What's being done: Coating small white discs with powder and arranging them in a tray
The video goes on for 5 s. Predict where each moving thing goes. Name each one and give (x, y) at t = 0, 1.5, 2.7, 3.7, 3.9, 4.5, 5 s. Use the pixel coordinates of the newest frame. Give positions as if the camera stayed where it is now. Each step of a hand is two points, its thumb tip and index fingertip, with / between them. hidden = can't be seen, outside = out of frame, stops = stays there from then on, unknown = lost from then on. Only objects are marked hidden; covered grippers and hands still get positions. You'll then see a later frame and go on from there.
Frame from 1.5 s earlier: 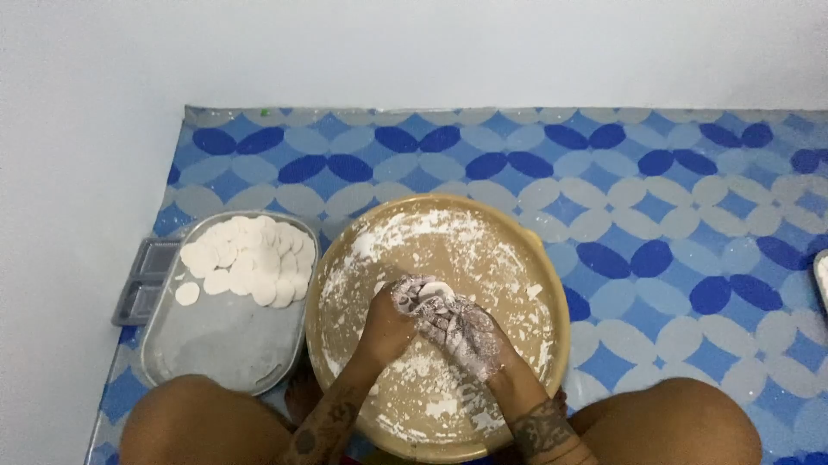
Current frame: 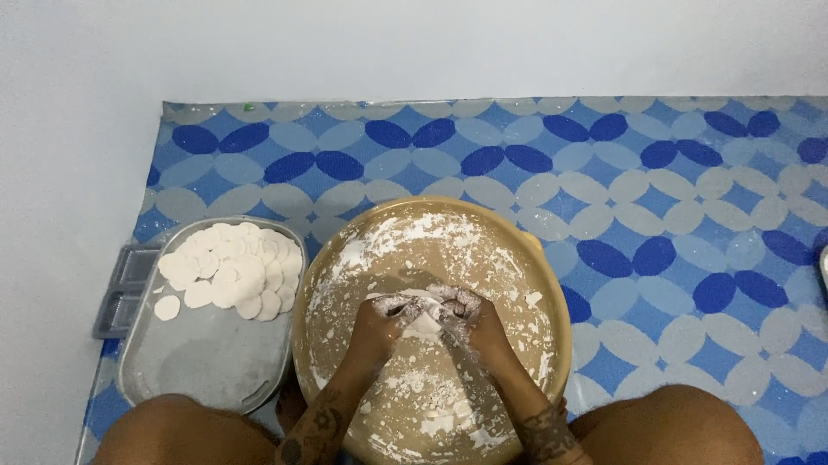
small white dough disc: (426, 306) (431, 300) (441, 298) (291, 342) (212, 305) stops
large white dough lump: (419, 323) (419, 323) (419, 323) (419, 323) (419, 323) (419, 323) (416, 302)
left hand: (412, 316)/(413, 319) (412, 324)/(407, 304) (422, 319)/(415, 307) (290, 335)/(292, 330) (240, 329)/(233, 337) (342, 311)/(336, 294) (412, 326)/(421, 287)
right hand: (436, 321)/(434, 298) (445, 320)/(443, 298) (450, 314)/(451, 307) (292, 340)/(301, 341) (275, 303)/(282, 293) (426, 303)/(428, 287) (437, 330)/(446, 294)

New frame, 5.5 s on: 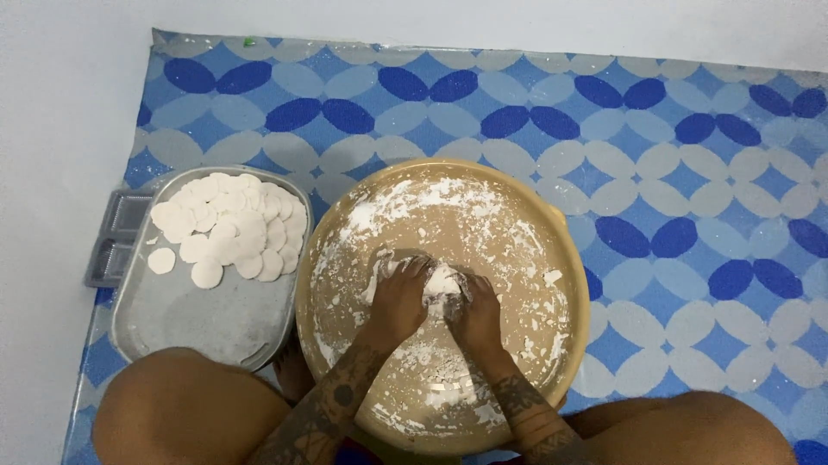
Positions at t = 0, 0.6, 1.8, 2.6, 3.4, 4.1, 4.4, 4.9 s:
small white dough disc: hidden hidden (473, 290) (474, 278) (461, 288) (447, 298) (453, 289) (458, 309)
large white dough lump: (428, 280) (426, 278) (432, 280) (424, 281) (426, 281) (413, 273) stops
left hand: (420, 307)/(426, 270) (424, 300)/(428, 264) (433, 308)/(429, 255) (417, 306)/(409, 256) (412, 307)/(406, 258) (436, 309)/(444, 283) (442, 298)/(437, 273) (431, 326)/(463, 286)
right hand: (446, 299)/(450, 279) (446, 304)/(452, 285) (492, 274)/(478, 268) (464, 285)/(460, 288) (499, 273)/(497, 282) (452, 305)/(448, 300) (473, 299)/(463, 298) (465, 315)/(470, 297)

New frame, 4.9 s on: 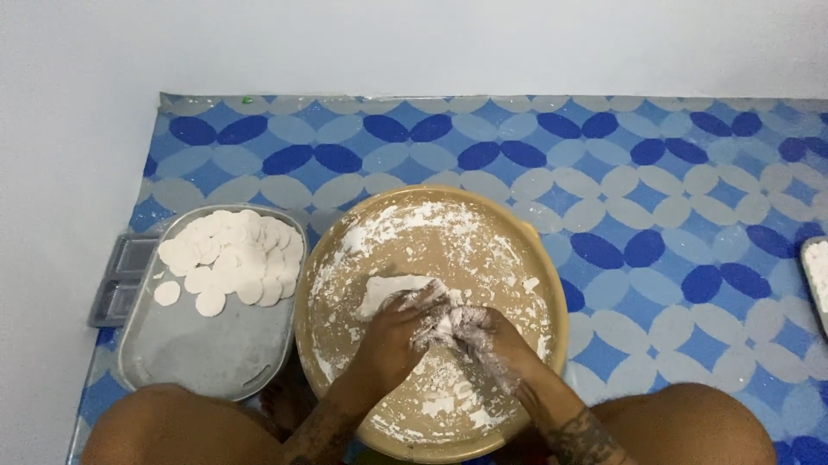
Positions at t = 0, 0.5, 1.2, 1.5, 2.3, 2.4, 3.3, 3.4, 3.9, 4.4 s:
small white dough disc: (446, 325) (447, 303) (442, 316) (439, 309) (436, 321) (434, 315) (435, 318) (434, 320) (436, 326) (438, 319)
left hand: (421, 344)/(449, 303) (420, 334)/(437, 296) (418, 336)/(436, 304) (423, 331)/(435, 292) (426, 329)/(430, 320) (424, 324)/(425, 312) (416, 338)/(431, 304) (432, 335)/(441, 301) (420, 355)/(435, 298) (431, 338)/(439, 313)
right hand: (454, 332)/(458, 315) (449, 310)/(444, 305) (438, 332)/(435, 327) (446, 317)/(439, 314) (441, 333)/(439, 337) (441, 332)/(434, 333) (445, 328)/(441, 317) (434, 331)/(428, 327) (451, 331)/(445, 319) (447, 329)/(445, 319)

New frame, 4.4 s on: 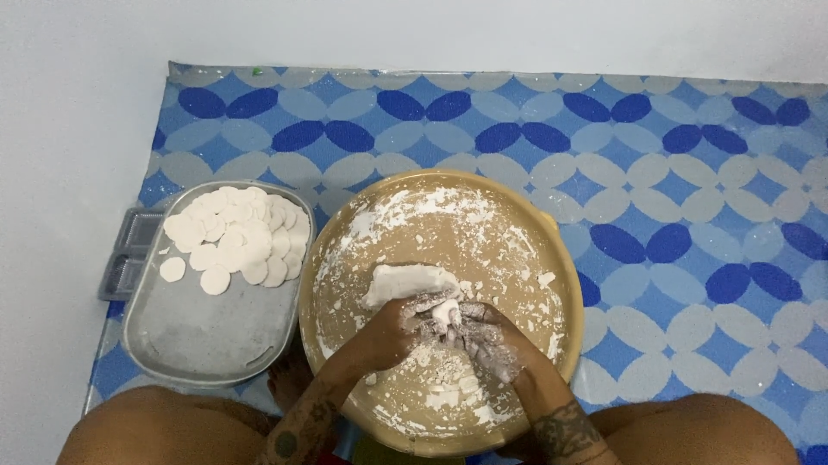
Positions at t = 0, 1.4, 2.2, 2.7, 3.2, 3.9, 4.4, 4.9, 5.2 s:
left hand: (437, 333)/(446, 307) (427, 340)/(448, 302) (414, 340)/(441, 311) (427, 334)/(442, 305) (419, 315)/(415, 309) (416, 316)/(417, 313) (421, 318)/(419, 303) (428, 317)/(425, 305) (425, 307)/(424, 304)
right hand: (455, 323)/(453, 312) (455, 319)/(456, 309) (443, 327)/(437, 322) (454, 329)/(461, 306) (452, 317)/(451, 297) (443, 327)/(448, 292) (436, 323)/(447, 304) (451, 318)/(452, 304) (447, 321)/(447, 302)

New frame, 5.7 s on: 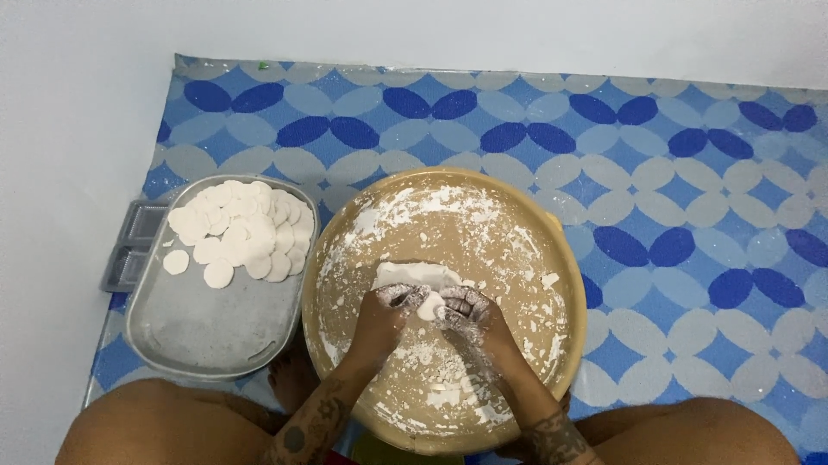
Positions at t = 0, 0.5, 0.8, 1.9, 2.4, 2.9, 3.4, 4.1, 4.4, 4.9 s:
small white dough disc: (432, 307) (435, 305) (433, 308) (430, 304) (432, 304) (426, 303) (428, 304) (408, 307) (387, 301) (331, 302)
left hand: (413, 310)/(414, 313) (428, 290)/(427, 291) (422, 297)/(414, 304) (416, 305)/(415, 307) (414, 298)/(413, 310) (416, 305)/(411, 305) (414, 293)/(415, 294) (389, 316)/(391, 309) (359, 329)/(366, 310) (307, 321)/(313, 302)
right hand: (445, 313)/(447, 292) (443, 318)/(447, 293) (449, 315)/(447, 299) (446, 315)/(449, 295) (440, 313)/(442, 290) (445, 317)/(445, 297) (440, 314)/(440, 290) (417, 319)/(418, 297) (400, 320)/(401, 289) (330, 296)/(332, 297)

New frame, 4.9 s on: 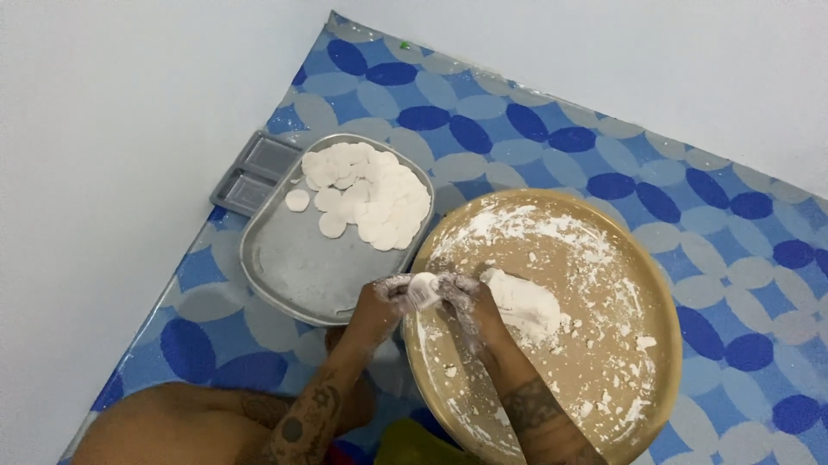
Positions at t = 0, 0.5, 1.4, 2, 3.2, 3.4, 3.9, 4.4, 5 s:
small white dough disc: (424, 288) (386, 266) (345, 247) stops
large white dough lump: (524, 305) (524, 305) (484, 286) (526, 309) stops
small white dough piece: hidden hidden hidden hidden hidden (603, 350) (562, 336) (532, 266) (573, 318)
left hand: (416, 300)/(420, 283) (376, 278)/(371, 258) (462, 269)/(430, 230) (495, 330)/(509, 290) (505, 331)/(509, 289) (506, 330)/(510, 288) (510, 332)/(513, 288) (502, 334)/(513, 295) (513, 330)/(518, 290)
right hand: (439, 283)/(437, 285) (389, 259)/(394, 260) (491, 276)/(500, 261) (527, 334)/(552, 301) (638, 373)/(638, 363) (608, 371)/(609, 352) (572, 350)/(568, 334) (532, 277)/(528, 264) (574, 328)/(574, 319)

